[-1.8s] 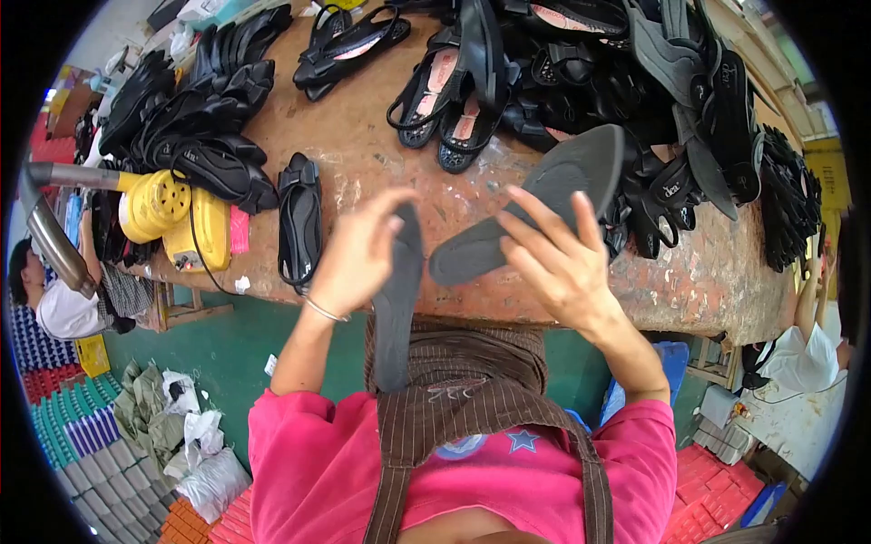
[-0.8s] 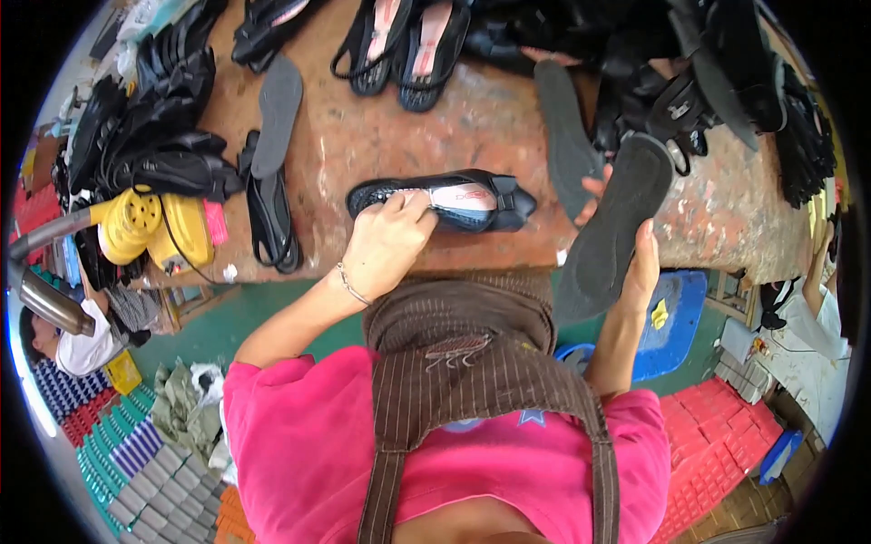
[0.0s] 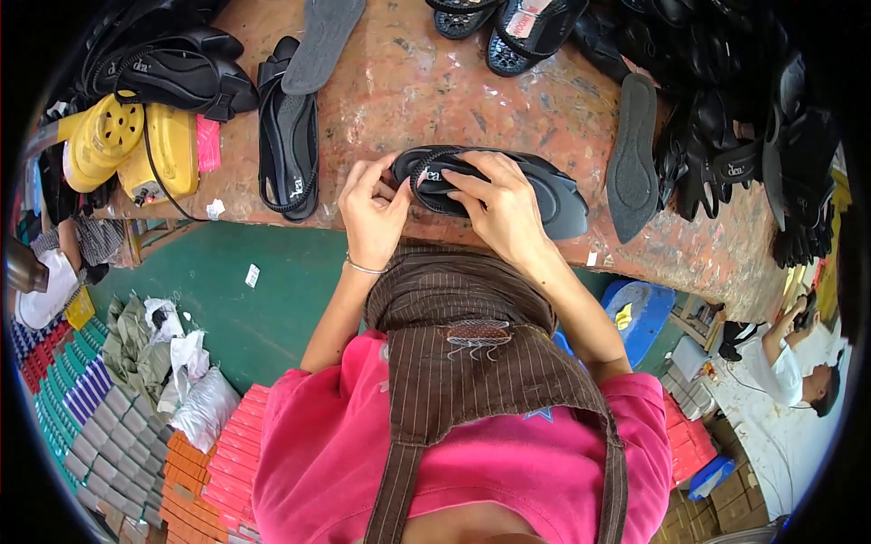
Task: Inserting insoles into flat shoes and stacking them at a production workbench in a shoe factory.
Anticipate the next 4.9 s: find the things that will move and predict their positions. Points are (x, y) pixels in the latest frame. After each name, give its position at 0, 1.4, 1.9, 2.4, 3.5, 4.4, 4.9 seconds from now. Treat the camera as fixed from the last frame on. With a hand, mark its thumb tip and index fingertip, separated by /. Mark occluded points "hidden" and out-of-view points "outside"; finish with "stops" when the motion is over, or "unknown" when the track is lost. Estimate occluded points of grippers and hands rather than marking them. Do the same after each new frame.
black slingback flat with bow: (490, 188) (524, 177) (523, 157) (530, 161) (536, 175) (290, 122) (287, 132)
gray and black insole: (324, 41) (324, 41) (324, 41) (324, 41) (322, 27) (597, 206) (610, 242)
gray and black insole: (501, 188) (535, 182) (515, 185) (524, 180) (524, 205) (287, 150) (283, 152)
left hand: (413, 177)/(396, 157) (497, 272)/(483, 276) (496, 278)/(504, 243) (492, 278)/(505, 243) (504, 193)/(482, 167) (257, 134)/(239, 113) (495, 71)/outside
right hand: (460, 194)/(451, 172) (562, 149)/(579, 131) (515, 164)/(521, 123) (510, 209)/(530, 161) (381, 48)/(340, 8) (617, 183)/(580, 158) (664, 225)/(615, 177)

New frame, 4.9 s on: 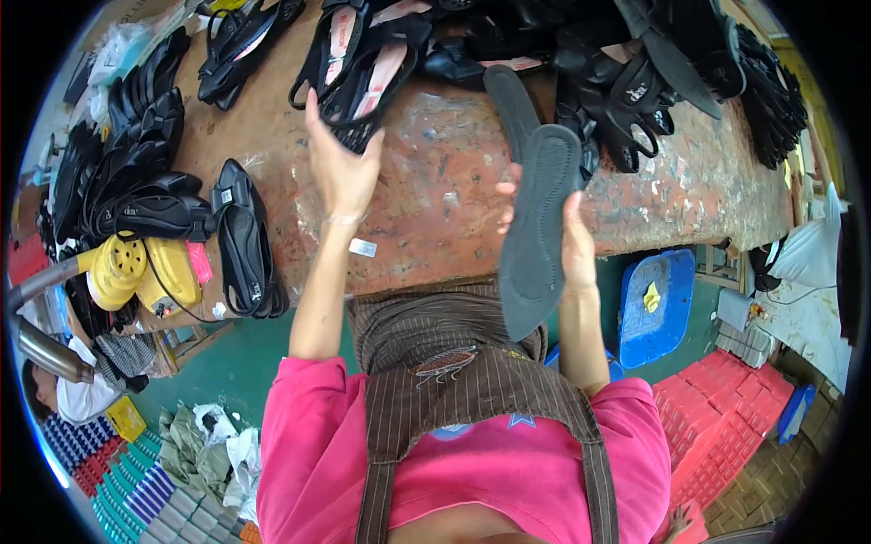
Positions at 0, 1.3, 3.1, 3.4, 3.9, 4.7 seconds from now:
black slingback flat with bow: (377, 82) (403, 244) (419, 186) (424, 187) (412, 200) (223, 222)
gray and black insole: (536, 231) (413, 234) (422, 211) (427, 210) (416, 220) (229, 240)
gray and black insole: (512, 106) (512, 106) (512, 106) (512, 106) (501, 113) (530, 174)
left hand: (378, 129)/(308, 89) (329, 249)/(327, 246) (446, 299)/(442, 276) (448, 299)/(441, 268) (390, 236)/(369, 244) (226, 218)/(202, 209)
right hand: (580, 188)/(517, 168) (374, 275)/(348, 268) (408, 207)/(402, 174) (406, 194)/(407, 169) (510, 152)/(519, 125) (537, 154)/(534, 115)

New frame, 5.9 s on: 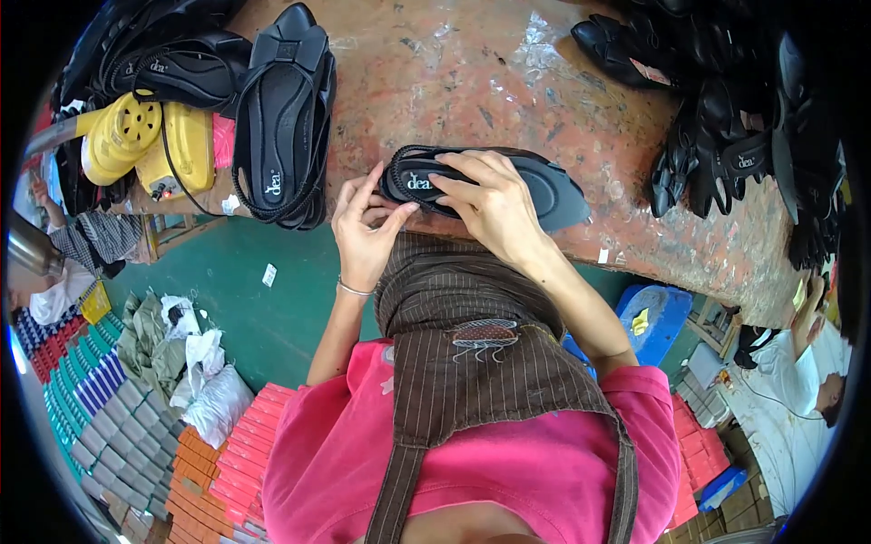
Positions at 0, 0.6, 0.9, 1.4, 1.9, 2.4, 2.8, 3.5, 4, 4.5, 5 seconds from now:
black slingback flat with bow: (487, 185) (489, 190) (491, 180) (505, 145) (509, 135) (510, 135) (497, 119) (481, 108) (457, 115) (258, 98) hidden
gray and black insole: (501, 186) (500, 184) (496, 178) (506, 173) (505, 162) (506, 162) (496, 150) (486, 125) (454, 136) hidden hidden
left hand: (412, 205)/(385, 162) (401, 168)/(398, 160) (394, 160)/(396, 159) (496, 253)/(494, 243) (501, 258)/(502, 228) (500, 252)/(506, 223) (492, 242)/(490, 222) (447, 135)/(420, 162) (410, 102)/(406, 80) (231, 140)/(218, 118) (370, 60)/(371, 21)
right hand: (447, 201)/(436, 179) (444, 213)/(422, 191) (458, 214)/(429, 187) (528, 156)/(542, 148) (516, 151)/(514, 122) (502, 152)/(516, 108) (484, 139)/(507, 98) outside outside (763, 287)/(770, 277) unknown

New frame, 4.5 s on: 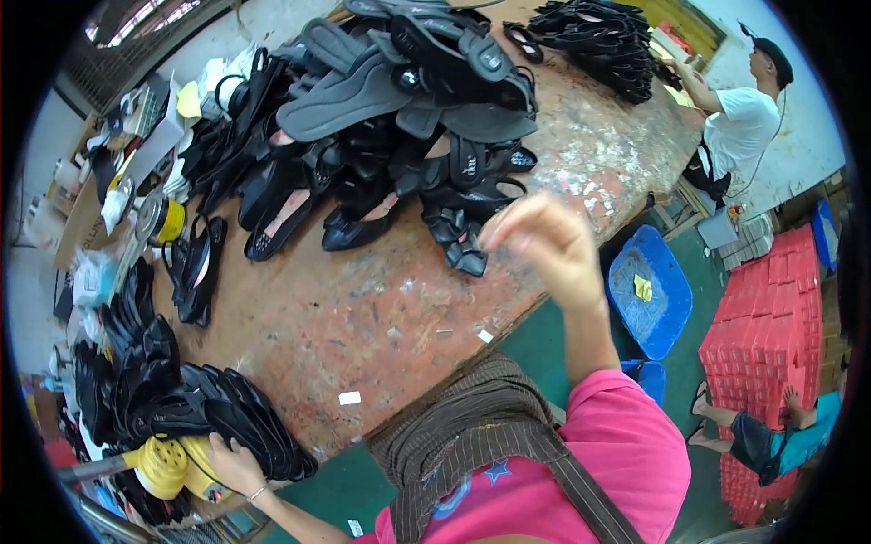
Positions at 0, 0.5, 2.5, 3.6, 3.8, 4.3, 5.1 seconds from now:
black slingback flat with bow: (363, 222) (363, 222) (407, 359) (404, 316) (404, 313) (402, 307) (395, 298)
gray and black insole: hidden (469, 54) (394, 363) (385, 349) (391, 346) (393, 340) (393, 325)
left hand: (233, 445)/(216, 435) (250, 371)/(234, 354) (341, 387)/(326, 378) (438, 399)/(427, 393) (443, 404)/(430, 382) (439, 399)/(429, 376) (435, 393)/(426, 377)
right hand: (516, 238)/(503, 230) (513, 64)/(492, 35) (370, 381)/(350, 374) (400, 354)/(395, 348) (403, 368)/(381, 354) (389, 326)/(367, 303) (375, 327)/(366, 295)

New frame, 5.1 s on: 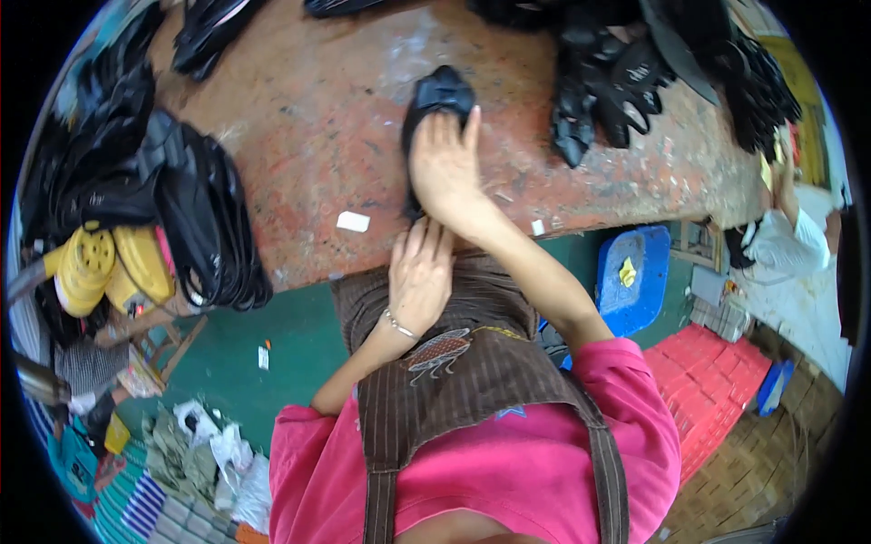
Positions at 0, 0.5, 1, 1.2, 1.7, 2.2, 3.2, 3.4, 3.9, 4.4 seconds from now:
black slingback flat with bow: hidden hidden hidden hidden hidden hidden (183, 258) (182, 277) (183, 318) (186, 353)
black slingback flat with bow: hidden hidden hidden hidden hidden hidden (186, 207) (183, 232) (182, 288) (185, 333)
black slingback flat with bow: (191, 211) (191, 211) (191, 211) (191, 211) hidden hidden hidden hidden hidden (164, 328)
black slingback flat with bow: (438, 136) (424, 145) (420, 152) (401, 149) (185, 215) (202, 196) (228, 143) (187, 270) (280, 389) (175, 289)
black slingback flat with bow: hidden hidden hidden hidden hidden hidden (183, 291) (185, 348) (269, 434) (179, 370)
gray and black insole: (438, 163) (423, 166) (419, 168) (396, 167) (191, 231) (207, 217) hidden hidden hidden hidden
gray and black insole: hidden (675, 53) (675, 53) (663, 51) (731, 127) (527, 133) (438, 125) stops
left hand: (447, 260)/(445, 238) (438, 259)/(435, 224) (403, 170)/(385, 175) (357, 167)/(346, 164) (171, 248)/(154, 237) (176, 244)/(172, 224) (166, 297)/(175, 260) (203, 339)/(200, 304) (235, 383)/(234, 345) (157, 387)/(160, 356)
right hand: (417, 155)/(426, 115) (410, 132)/(419, 114) (653, 102)/(650, 88) (705, 86)/(714, 85) (749, 130)/(761, 139) (524, 130)/(526, 84) (255, 246)/(234, 237) (216, 270)/(203, 271) (206, 350)/(188, 379) (194, 316)/(191, 306)

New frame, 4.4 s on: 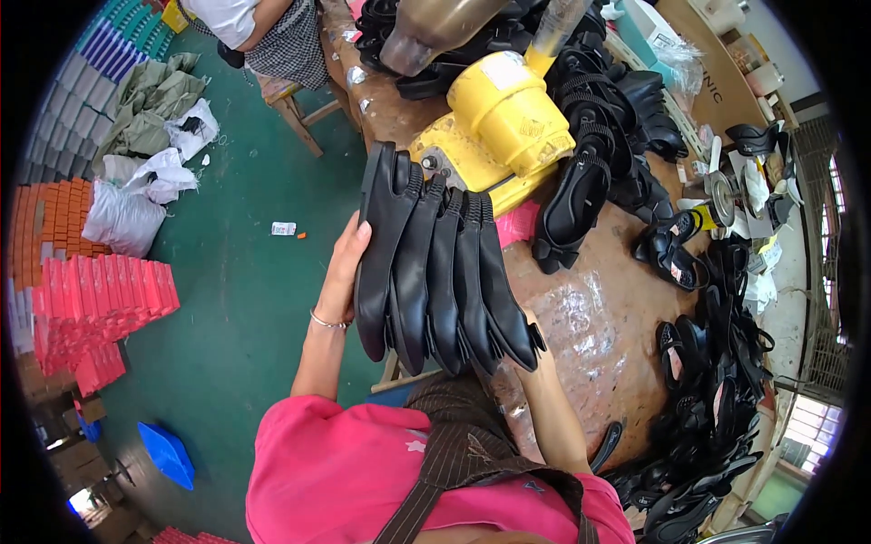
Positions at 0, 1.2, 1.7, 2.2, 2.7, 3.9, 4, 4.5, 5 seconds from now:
black slingback flat with bow: (414, 272) (328, 191) (317, 205) (361, 223) (408, 241) hidden hidden hidden hidden
black slingback flat with bow: (444, 279) (362, 192) (350, 201) (363, 220) (377, 240) hidden hidden hidden hidden
black slingback flat with bow: (474, 279) (389, 181) (378, 191) (363, 210) (348, 230) hidden hidden hidden hidden
black slingback flat with bow: (506, 286) (435, 188) (422, 206) (361, 259) (294, 236) (300, 274) (388, 290) hidden hidden
black slingback flat with bow: (381, 252) (287, 184) (275, 204) (327, 147) (434, 242) (426, 296) (512, 341) (718, 107) (572, 29)
left hand: (360, 220)/(384, 208) (251, 154)/(288, 135) (239, 197)/(265, 169) (301, 254)/(346, 215) (358, 189)/(395, 178) (485, 136)/(504, 148) (532, 140)/(546, 154) (705, 47)/(710, 61) (554, 18)/(493, 32)
right hand: (473, 303)/(456, 267) (430, 210)/(403, 178) (426, 222)/(394, 182) (390, 272)/(401, 211) (509, 303)/(499, 298) (520, 317)/(511, 318) (522, 318)/(514, 318) (517, 316)/(509, 311) (512, 320)/(505, 314)

